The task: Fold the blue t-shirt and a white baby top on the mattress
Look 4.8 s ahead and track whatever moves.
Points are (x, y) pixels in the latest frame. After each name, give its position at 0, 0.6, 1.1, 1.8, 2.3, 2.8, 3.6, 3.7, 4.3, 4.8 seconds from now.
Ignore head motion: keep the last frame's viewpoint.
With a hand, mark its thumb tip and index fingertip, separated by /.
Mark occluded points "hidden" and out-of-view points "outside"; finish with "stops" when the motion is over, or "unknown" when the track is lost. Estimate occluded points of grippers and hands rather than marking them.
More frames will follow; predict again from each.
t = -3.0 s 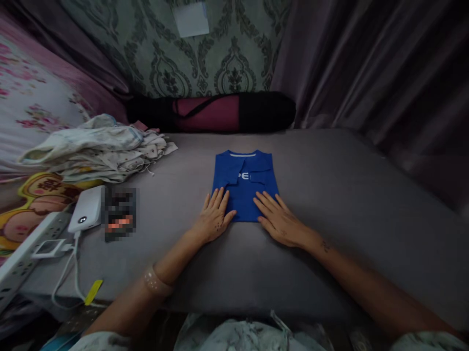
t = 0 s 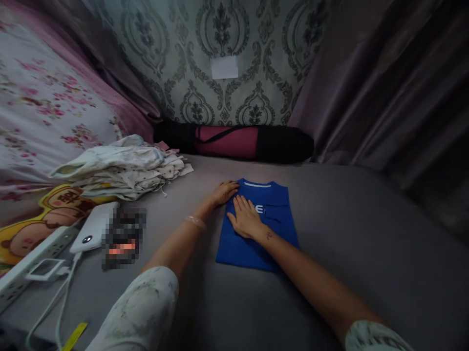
blue t-shirt: (259, 222) (259, 222) (259, 222) (259, 222) (259, 222) (260, 224) (262, 225) (262, 222) (264, 227) (268, 250)
left hand: (236, 191)/(240, 187) (217, 213)/(222, 204) (215, 274)/(221, 252) (221, 278)/(223, 254) (223, 245)/(217, 247) (220, 247)/(215, 252) (233, 258)/(238, 251) (233, 250)/(235, 246) (221, 256)/(239, 248) (222, 261)/(225, 257)
right hand: (228, 214)/(235, 199) (223, 200)/(230, 189) (227, 195)/(235, 186) (229, 205)/(234, 193) (303, 246)/(300, 246) (298, 258)/(296, 251) (291, 278)/(280, 258) (291, 276)/(282, 251) (310, 268)/(286, 253) (318, 278)/(305, 270)

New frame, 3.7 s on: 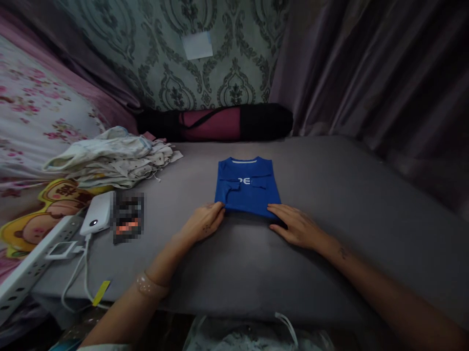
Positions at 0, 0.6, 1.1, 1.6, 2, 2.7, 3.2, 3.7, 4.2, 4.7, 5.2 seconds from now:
blue t-shirt: (247, 187) (248, 190) (250, 203) (248, 195) stops
left hand: (224, 212)/(226, 211) (215, 217)/(230, 210) (213, 215)/(216, 214) (222, 180)/(223, 180) (223, 180)/(220, 183) (224, 177)/(217, 179) (242, 191)/(236, 180) (236, 184)/(228, 173) (238, 189)/(228, 179) (229, 195)/(225, 186) (215, 192)/(217, 185)
right hand: (274, 225)/(266, 208) (289, 216)/(269, 208) (290, 217)/(282, 215) (272, 180)/(273, 183) (272, 179)/(275, 183) (274, 175)/(277, 181) (246, 191)/(246, 181) (258, 183)/(263, 174) (259, 189)/(263, 177) (240, 195)/(243, 181) (222, 189)/(224, 178)

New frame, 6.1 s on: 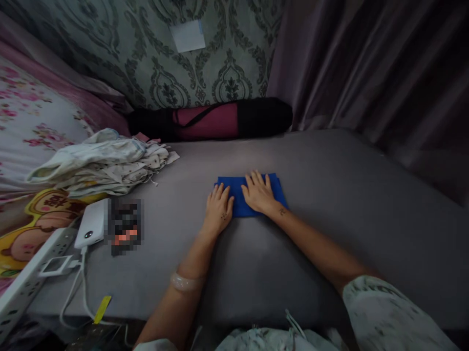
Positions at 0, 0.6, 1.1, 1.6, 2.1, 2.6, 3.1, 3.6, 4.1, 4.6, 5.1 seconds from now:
blue t-shirt: (249, 196) (249, 198) (250, 198) (250, 183) (251, 191) stops
left hand: (231, 198)/(229, 188) (227, 182)/(225, 177) (233, 186)/(228, 181) (223, 172)/(224, 167) (218, 208)/(234, 202) (241, 185)/(243, 176) (247, 186)/(243, 175) (246, 185)/(243, 176) (245, 186)/(234, 175) (236, 186)/(225, 177) (231, 188)/(219, 179)
right hand: (243, 186)/(246, 176) (267, 176)/(268, 175) (266, 182)/(264, 181) (278, 169)/(272, 165) (287, 203)/(275, 204) (258, 186)/(253, 175) (249, 188)/(247, 177) (249, 188)/(246, 177) (256, 185)/(257, 175) (266, 185)/(271, 174) (260, 189)/(262, 179)

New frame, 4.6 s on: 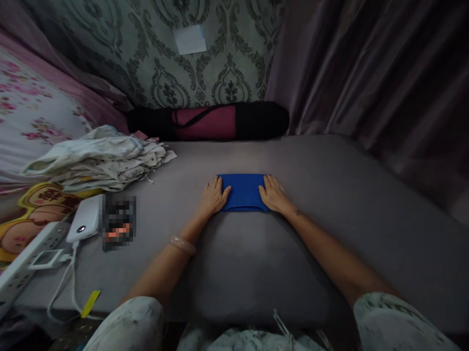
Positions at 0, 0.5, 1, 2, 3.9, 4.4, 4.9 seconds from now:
blue t-shirt: (244, 192) (244, 192) (245, 194) (271, 188) hidden hidden hidden
white baby top with blue trim: (86, 151) (86, 151) (86, 151) (86, 151) (86, 151) (94, 132) (102, 111)
left hand: (230, 187)/(221, 178) (225, 189)/(215, 180) (221, 190)/(213, 192) (249, 175)/(246, 171) (218, 179)/(217, 181) unknown
right hand: (260, 187)/(265, 176) (254, 191)/(257, 181) (270, 190)/(274, 197) (298, 186)/(296, 185) unknown

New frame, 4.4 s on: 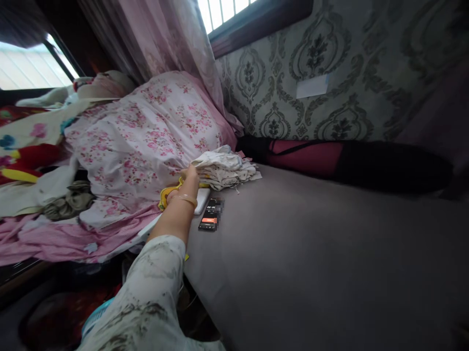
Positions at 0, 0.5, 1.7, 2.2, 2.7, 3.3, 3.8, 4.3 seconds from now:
white baby top with blue trim: (228, 152) (237, 140) (343, 263) (380, 288) (381, 287) (369, 286) (358, 232) (363, 222)

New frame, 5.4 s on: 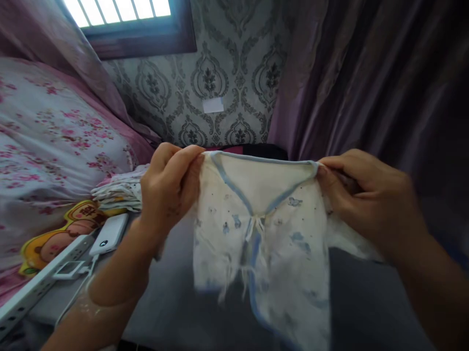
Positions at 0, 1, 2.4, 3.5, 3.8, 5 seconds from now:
white baby top with blue trim: (260, 239) (248, 227) stops
left hand: (202, 164)/(208, 156) (230, 194)/(228, 196) (271, 207)/(269, 200) (267, 207)/(268, 204) (276, 211)/(276, 205) (210, 225)/(209, 221)
right hand: (319, 174)/(309, 172) (263, 196)/(262, 198) (305, 211)/(300, 212) (311, 205)/(310, 209) unknown

